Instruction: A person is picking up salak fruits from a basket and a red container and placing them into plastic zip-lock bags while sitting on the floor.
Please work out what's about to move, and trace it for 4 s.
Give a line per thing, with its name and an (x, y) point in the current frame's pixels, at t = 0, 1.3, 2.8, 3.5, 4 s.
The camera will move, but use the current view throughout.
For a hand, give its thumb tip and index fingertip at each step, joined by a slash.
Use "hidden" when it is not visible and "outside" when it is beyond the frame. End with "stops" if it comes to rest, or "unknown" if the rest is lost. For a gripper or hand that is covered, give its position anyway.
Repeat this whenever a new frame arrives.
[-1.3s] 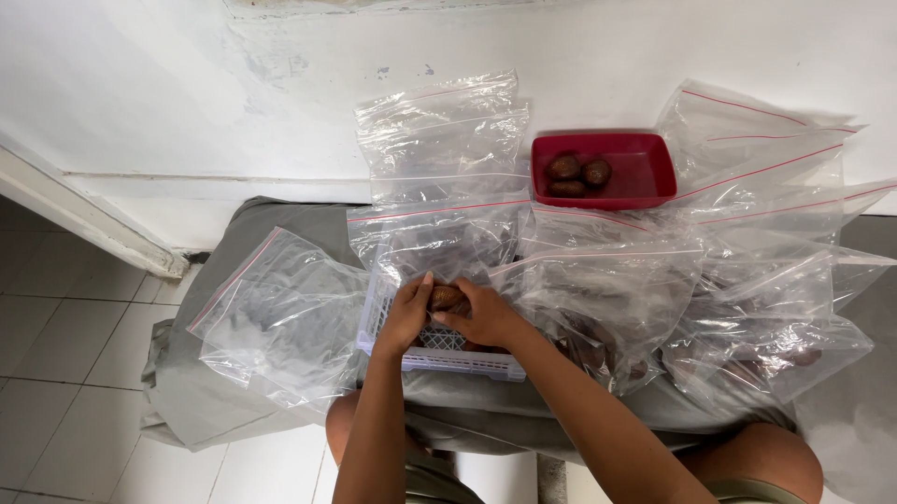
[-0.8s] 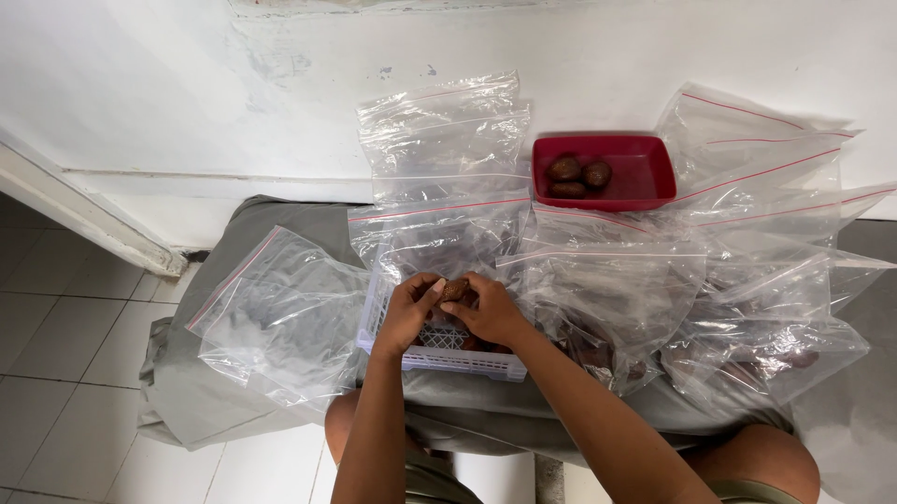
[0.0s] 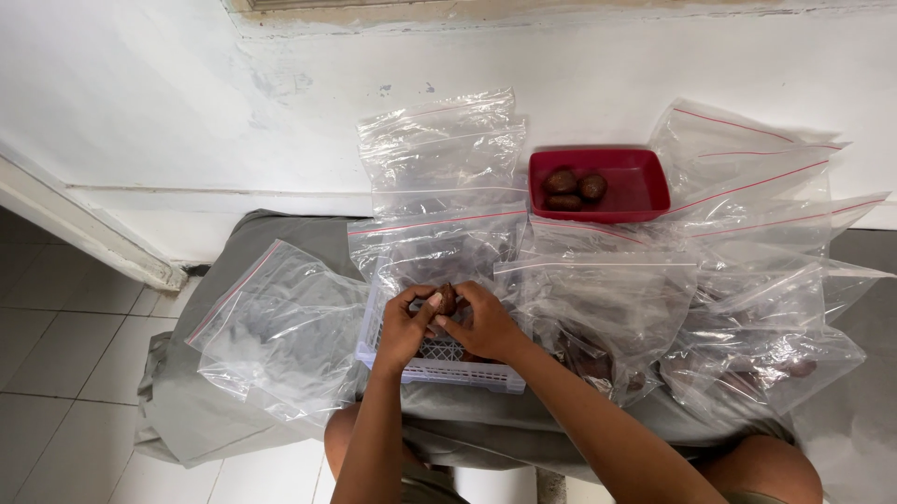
brown salak fruit: (446, 298) (610, 194) (602, 205) stops
left hand: (438, 296)/(441, 290) (590, 233)/(580, 206) (391, 317)/(393, 304) (349, 385)/(325, 363) (277, 359)/(276, 352)
right hand: (438, 315)/(447, 298) (615, 197)/(615, 184) (454, 319)/(447, 315) (341, 362)/(322, 351) (302, 345)/(297, 345)

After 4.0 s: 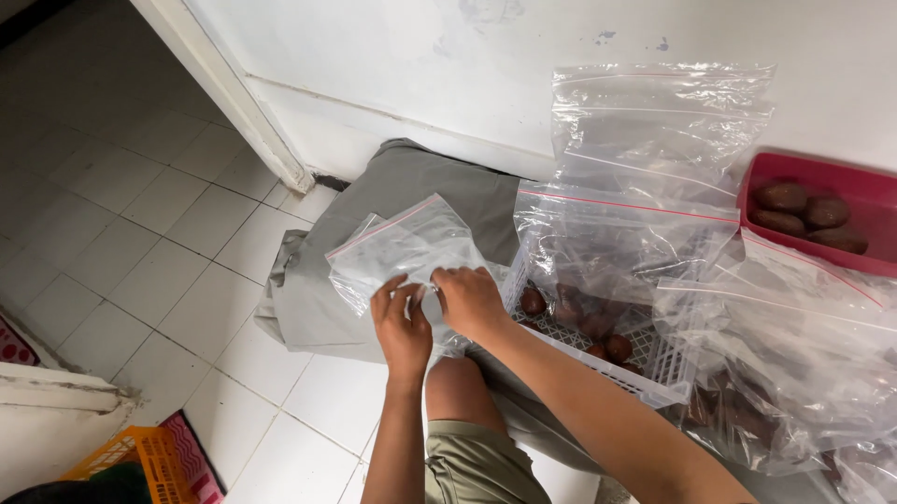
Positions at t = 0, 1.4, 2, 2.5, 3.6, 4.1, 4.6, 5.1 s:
clear zip-lock bag with red seal: (409, 266) (866, 458) (825, 435) (715, 444) (827, 429) outside outside (883, 292)
left hand: (418, 294)/(420, 289) (731, 489)/(697, 479) (762, 501)/(729, 487) (646, 401)/(644, 401) (703, 330)/(709, 328) (791, 246)/(791, 233) (842, 166)/(806, 158) (738, 212)/(734, 207)
right hand: (442, 289)/(437, 287) (704, 470)/(715, 453) (758, 444)/(744, 454) (790, 470)/(770, 473) outside outside unknown

